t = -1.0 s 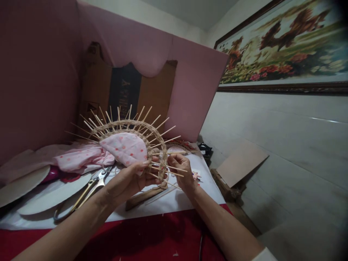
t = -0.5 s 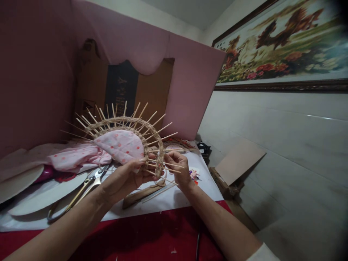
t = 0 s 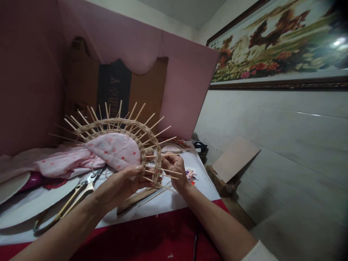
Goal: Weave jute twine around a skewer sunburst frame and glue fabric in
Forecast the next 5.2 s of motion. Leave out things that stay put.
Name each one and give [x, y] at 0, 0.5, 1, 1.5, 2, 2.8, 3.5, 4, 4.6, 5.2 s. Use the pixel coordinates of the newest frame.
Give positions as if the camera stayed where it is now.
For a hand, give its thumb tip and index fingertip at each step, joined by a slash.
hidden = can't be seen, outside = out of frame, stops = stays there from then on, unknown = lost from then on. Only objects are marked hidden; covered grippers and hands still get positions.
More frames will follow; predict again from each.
left hand: [143, 167]/[158, 165] [142, 166]/[157, 163] [140, 165]/[148, 158] [141, 165]/[148, 156] [136, 163]/[143, 151] [132, 163]/[144, 157] [133, 164]/[147, 156] [131, 164]/[146, 157] [137, 167]/[149, 162] [133, 161]/[145, 156]
right hand: [159, 157]/[160, 163] [159, 157]/[161, 164] [158, 156]/[160, 164] [157, 159]/[159, 165] [155, 159]/[158, 167] [153, 163]/[159, 169] [153, 163]/[160, 169] [152, 164]/[158, 169] [156, 165]/[161, 171] [165, 160]/[165, 163]

